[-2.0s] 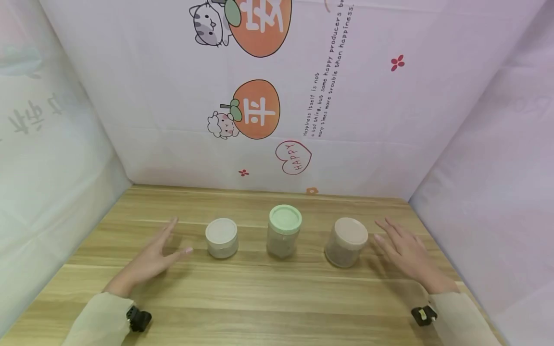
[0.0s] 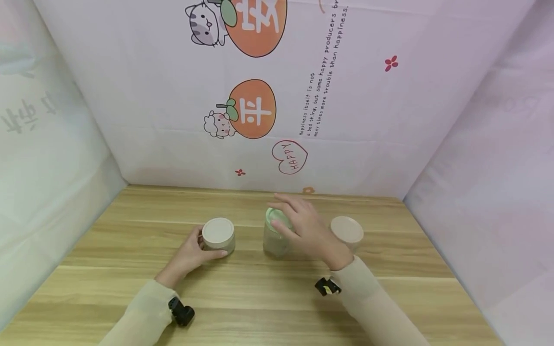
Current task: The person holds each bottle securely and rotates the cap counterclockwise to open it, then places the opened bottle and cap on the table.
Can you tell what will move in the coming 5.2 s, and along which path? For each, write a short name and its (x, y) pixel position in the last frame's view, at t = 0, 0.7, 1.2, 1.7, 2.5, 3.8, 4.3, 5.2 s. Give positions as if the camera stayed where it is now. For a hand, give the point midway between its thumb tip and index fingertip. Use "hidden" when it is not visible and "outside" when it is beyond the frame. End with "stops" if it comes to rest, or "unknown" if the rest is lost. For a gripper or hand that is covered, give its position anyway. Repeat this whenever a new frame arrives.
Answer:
right hand: (275, 213) (227, 233) (216, 231) (217, 229) (217, 231) (214, 230) (219, 225) (218, 230)

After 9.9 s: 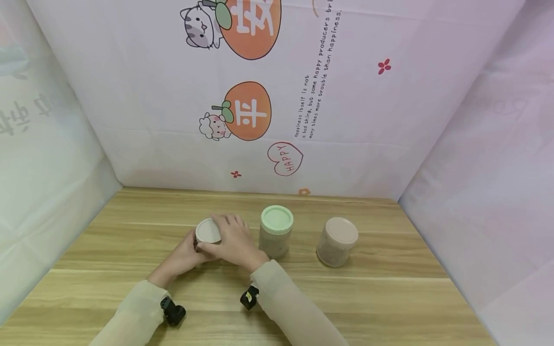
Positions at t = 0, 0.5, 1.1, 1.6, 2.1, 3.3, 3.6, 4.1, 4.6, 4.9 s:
white jar lid: (210, 232) (209, 230) (208, 231) (211, 237) (213, 244) (213, 286) (212, 286) (207, 288) stops
right hand: (210, 229) (209, 228) (208, 228) (212, 233) (215, 241) (219, 282) stops

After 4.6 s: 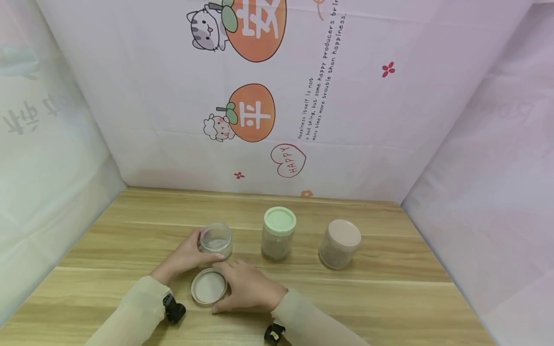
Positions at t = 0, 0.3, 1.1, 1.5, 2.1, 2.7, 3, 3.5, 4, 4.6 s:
left hand: (221, 242) (221, 241) (226, 223) (243, 221) (272, 224) (282, 229) stops
right hand: (216, 286) (219, 284) (240, 247) (256, 232) (281, 219) stops

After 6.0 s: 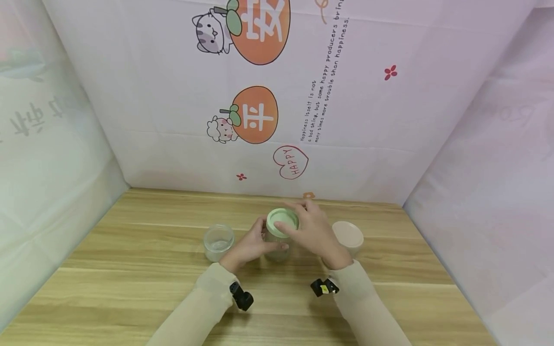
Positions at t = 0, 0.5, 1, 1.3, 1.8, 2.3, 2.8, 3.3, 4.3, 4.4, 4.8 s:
right hand: (285, 214) (286, 221) (285, 223) (282, 223) (279, 224) (281, 221) (286, 221) (285, 221) (277, 222) stops

